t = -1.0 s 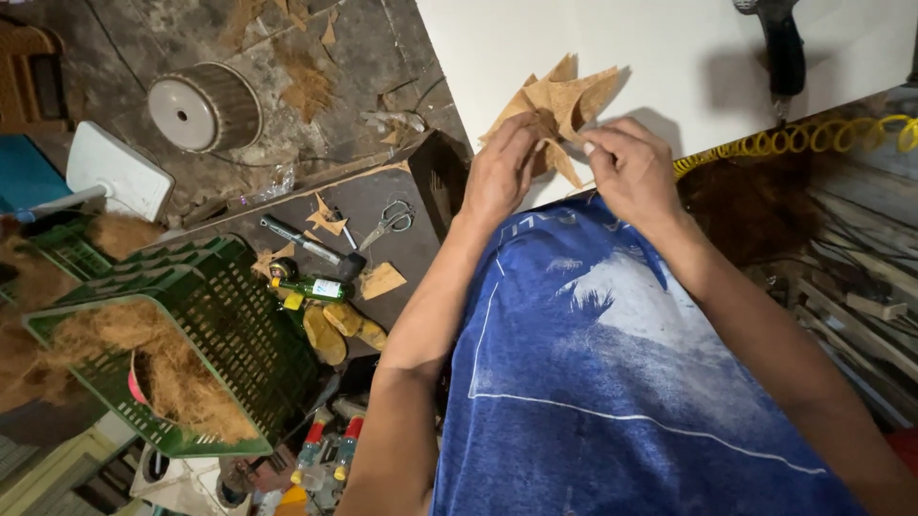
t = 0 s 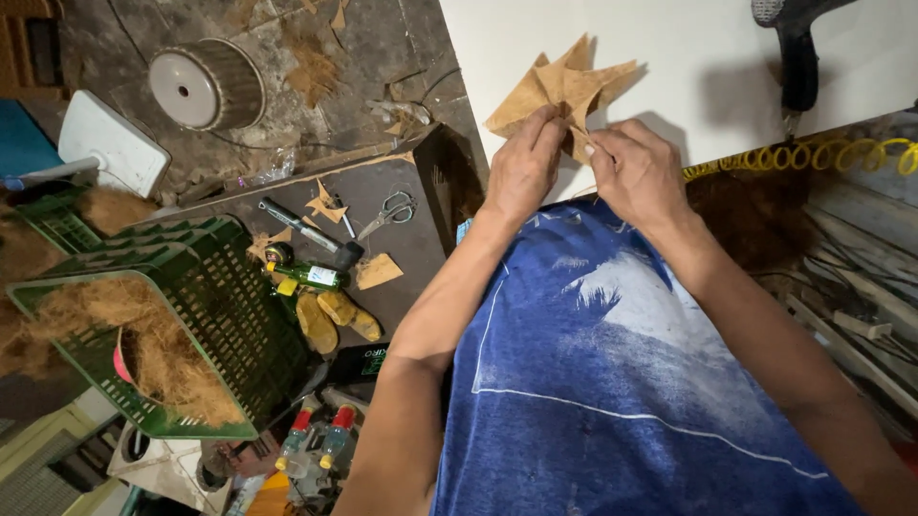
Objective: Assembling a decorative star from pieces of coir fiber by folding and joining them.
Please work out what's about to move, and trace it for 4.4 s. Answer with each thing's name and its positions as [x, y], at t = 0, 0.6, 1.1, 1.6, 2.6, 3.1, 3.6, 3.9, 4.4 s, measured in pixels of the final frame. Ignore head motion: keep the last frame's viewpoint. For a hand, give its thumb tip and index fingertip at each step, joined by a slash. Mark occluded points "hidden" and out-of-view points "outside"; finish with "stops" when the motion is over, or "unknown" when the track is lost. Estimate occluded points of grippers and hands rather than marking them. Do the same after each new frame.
folded brown coir fiber star: [564, 103] [585, 102] [598, 107] [588, 106] [596, 115] [605, 114] [605, 109] stops
left hand: [563, 132]/[564, 125] [570, 148]/[561, 132] [570, 151]/[565, 146] [576, 160]/[563, 158] [519, 146]/[526, 116] [545, 139]/[553, 130] [554, 146]/[564, 133] [544, 154]/[562, 135] [553, 154]/[566, 137]
right hand: [598, 147]/[592, 139] [622, 129]/[617, 126] [621, 135]/[619, 131] [618, 148]/[615, 140] [629, 162]/[626, 161] [646, 144]/[645, 134] [604, 140]/[593, 136] [597, 124]/[589, 125] [593, 127]/[586, 125]

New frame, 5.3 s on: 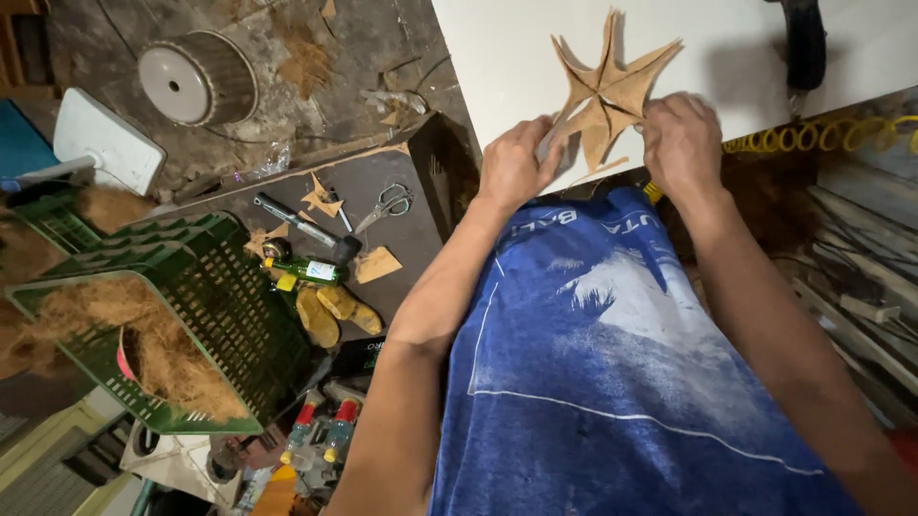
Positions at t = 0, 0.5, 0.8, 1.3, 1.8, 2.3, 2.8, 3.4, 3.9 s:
left hand: [558, 143]/[550, 123] [559, 139]/[549, 122] [563, 141]/[560, 115] [548, 139]/[559, 126] [550, 131]/[565, 111] [554, 127]/[563, 101] [548, 130]/[556, 107] [549, 131]/[553, 103] [555, 116]/[562, 103]
right hand: [670, 131]/[648, 130] [665, 122]/[649, 120] [662, 122]/[648, 121] [667, 126]/[651, 121] [601, 111]/[589, 103] [612, 111]/[589, 108] [610, 110]/[581, 90] [580, 102]/[561, 104] [594, 111]/[583, 111]

